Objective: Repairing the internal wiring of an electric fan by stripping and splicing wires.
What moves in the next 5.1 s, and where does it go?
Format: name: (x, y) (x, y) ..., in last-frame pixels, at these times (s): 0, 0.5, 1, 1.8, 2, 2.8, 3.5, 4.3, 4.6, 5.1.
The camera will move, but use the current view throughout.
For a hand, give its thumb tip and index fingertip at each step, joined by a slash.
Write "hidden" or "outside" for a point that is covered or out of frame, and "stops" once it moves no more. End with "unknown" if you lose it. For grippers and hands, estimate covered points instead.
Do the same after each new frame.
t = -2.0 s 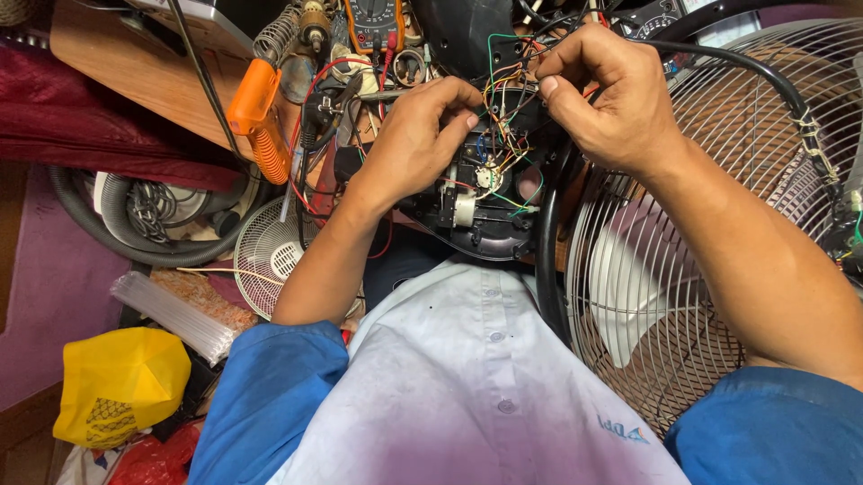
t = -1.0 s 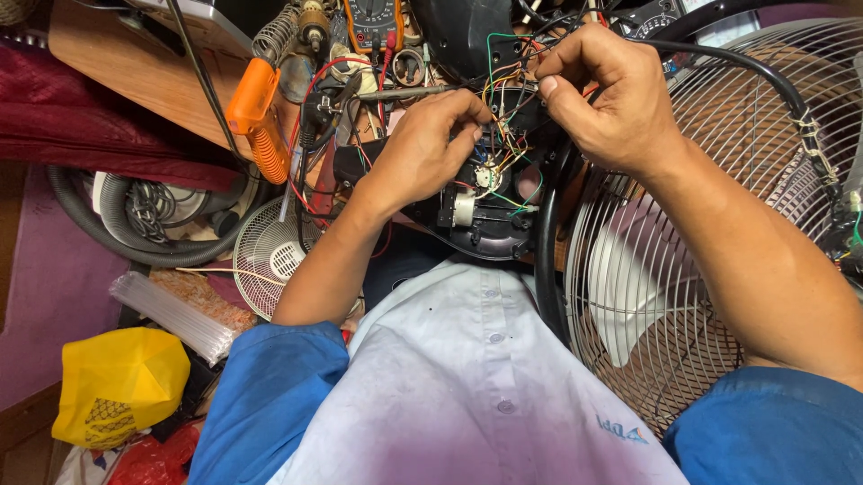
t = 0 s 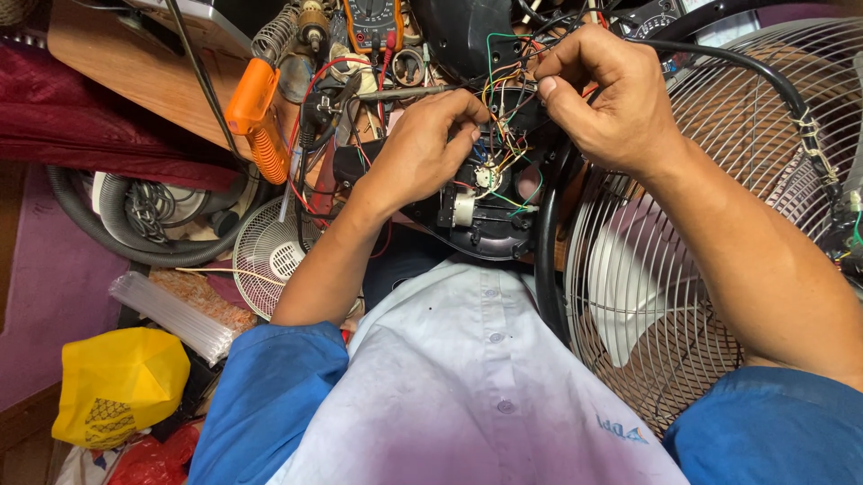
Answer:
left hand: (472, 130)/(483, 125) (473, 131)/(482, 126) (510, 127)/(514, 116) (494, 156)/(478, 164) (498, 157)/(484, 164) (499, 143)/(501, 136) (491, 134)/(496, 140) (496, 153)/(486, 151) (497, 154)/(490, 154) (501, 158)/(500, 143)
right hand: (549, 82)/(548, 74) (549, 81)/(547, 74) (537, 93)/(534, 84) (524, 132)/(516, 114) (526, 136)/(516, 116) (516, 115)/(515, 113) (517, 120)/(516, 98) (517, 123)/(525, 117) (535, 126)/(517, 113) (529, 131)/(516, 122)

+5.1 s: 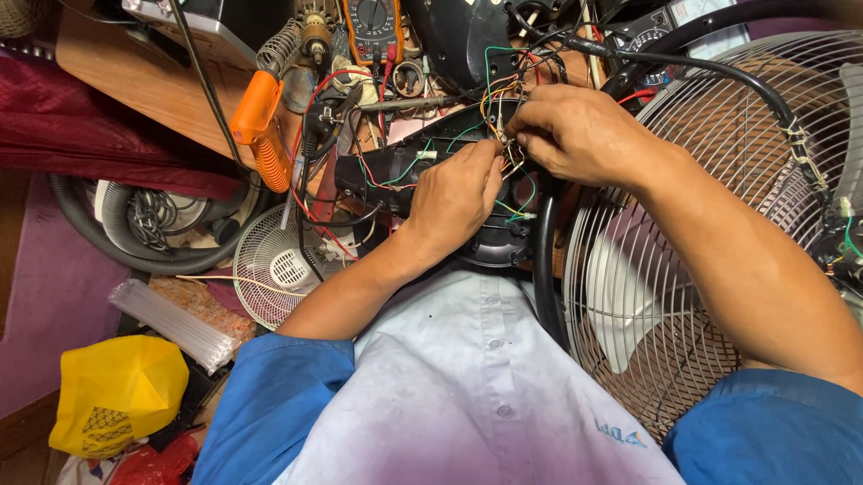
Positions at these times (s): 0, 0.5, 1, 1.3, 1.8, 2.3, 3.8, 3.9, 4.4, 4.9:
left hand: (500, 166)/(499, 151) (501, 162)/(501, 150) (502, 165)/(499, 148) (482, 142)/(471, 159) (467, 144)/(464, 145) (486, 140)/(504, 141) (509, 149)/(506, 156) stops
right hand: (527, 139)/(515, 131) (525, 146)/(515, 132) (523, 147)/(522, 135) (532, 152)/(532, 145) (537, 155)/(537, 149) (529, 152)/(531, 145) (523, 139)/(529, 139) stops

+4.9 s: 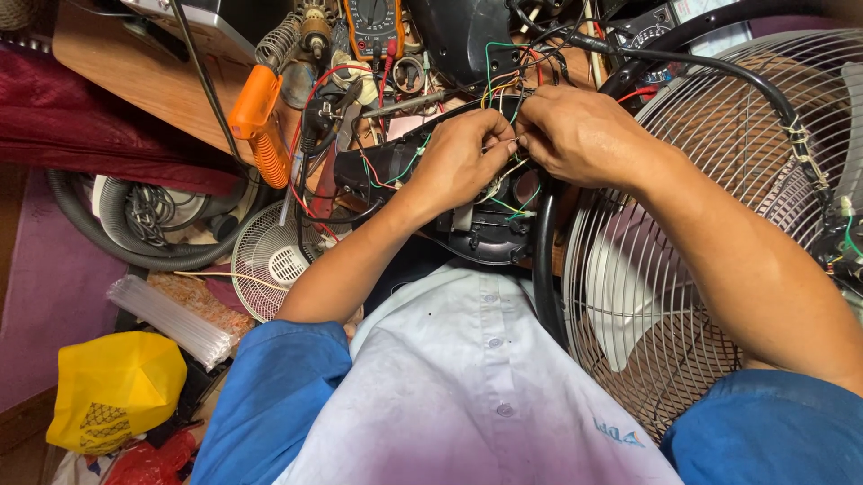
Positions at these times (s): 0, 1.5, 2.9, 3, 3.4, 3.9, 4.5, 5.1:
bundle of thin multicolored fan wires: (515, 132) (508, 116) (505, 118) (503, 118) (505, 125) stops
right hand: (526, 139)/(532, 135) (523, 140)/(539, 150) (512, 140)/(529, 153) (516, 136)/(529, 149) (527, 155)/(530, 134) (518, 145)/(532, 153) (517, 147)/(531, 148) (523, 154)/(533, 161)

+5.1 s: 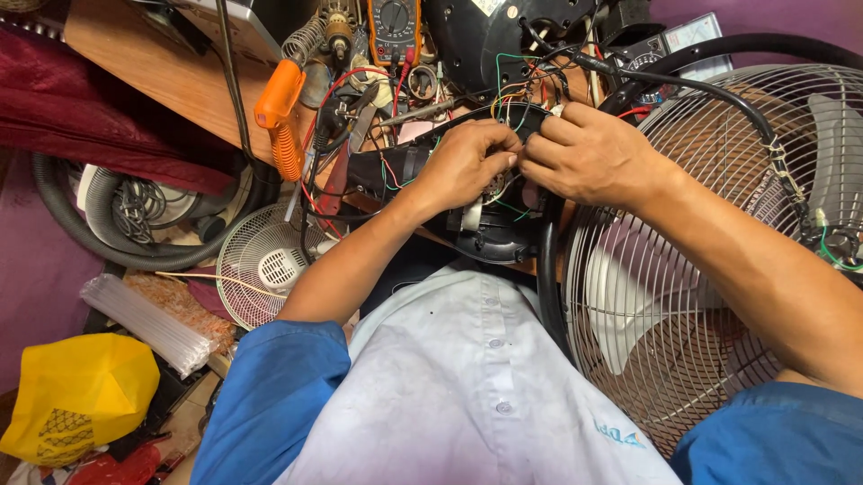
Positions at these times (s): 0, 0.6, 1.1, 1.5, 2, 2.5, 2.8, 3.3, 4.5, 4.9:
right hand: (535, 157)/(544, 164) (539, 152)/(545, 143) (546, 149)/(527, 158) (523, 155)/(540, 155) (532, 151)/(548, 149) (524, 157)/(546, 158) (528, 155)/(546, 164) (528, 150)/(543, 157) (538, 155)/(544, 159) (525, 152)/(536, 159)

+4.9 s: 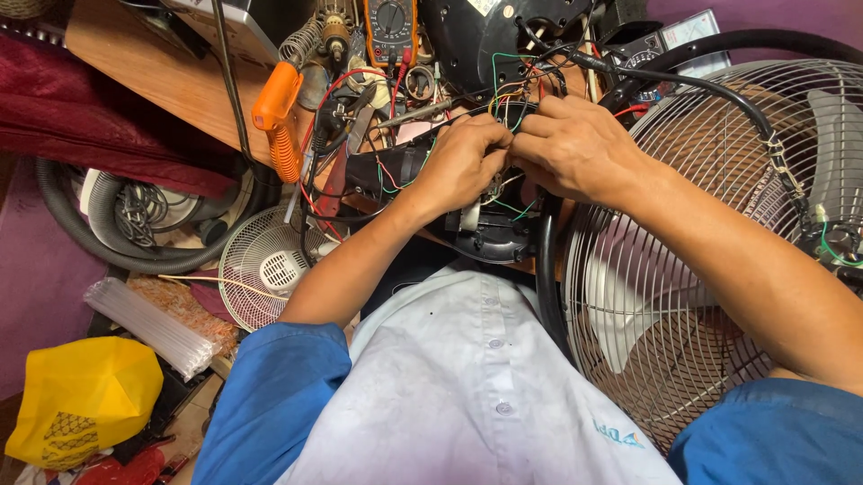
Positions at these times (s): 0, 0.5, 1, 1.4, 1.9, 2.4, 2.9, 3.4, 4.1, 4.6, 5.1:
left hand: (508, 152)/(511, 155) (508, 154)/(510, 151) (492, 131)/(512, 120) (494, 127)/(515, 118) (481, 149)/(500, 125) (470, 139)/(483, 125) (486, 137)/(496, 130) (514, 145)/(510, 146) stops
right hand: (521, 150)/(532, 157) (521, 144)/(530, 153) (529, 145)/(528, 143) (530, 146)/(538, 153) (533, 145)/(545, 153) (539, 144)/(553, 152) (538, 145)/(546, 152) (534, 150)/(538, 145) (525, 149)/(535, 161) (529, 153)/(537, 148) (533, 152)/(535, 150)

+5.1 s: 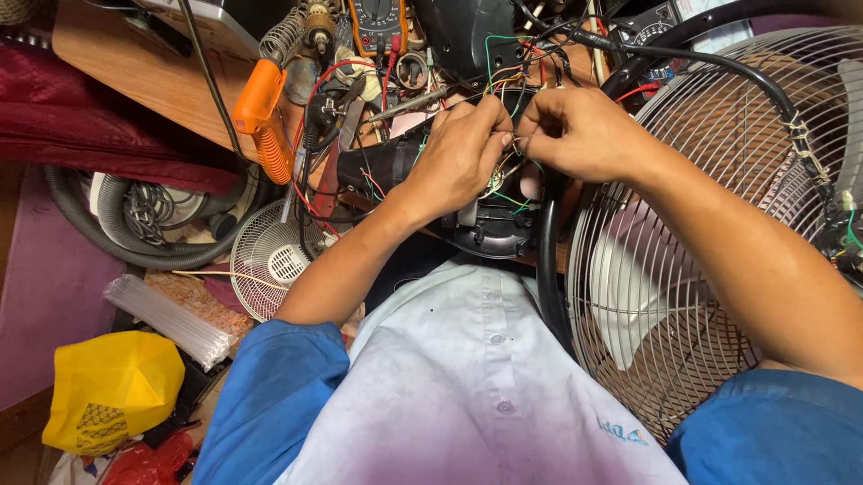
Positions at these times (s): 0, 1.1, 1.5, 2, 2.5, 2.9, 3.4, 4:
right hand: (529, 144)/(532, 141) (535, 146)/(527, 138) (512, 134)/(535, 151) (527, 147)/(529, 151) (519, 148)/(531, 145) (521, 136)/(526, 152) (522, 129)/(528, 148) (518, 153)/(525, 148)

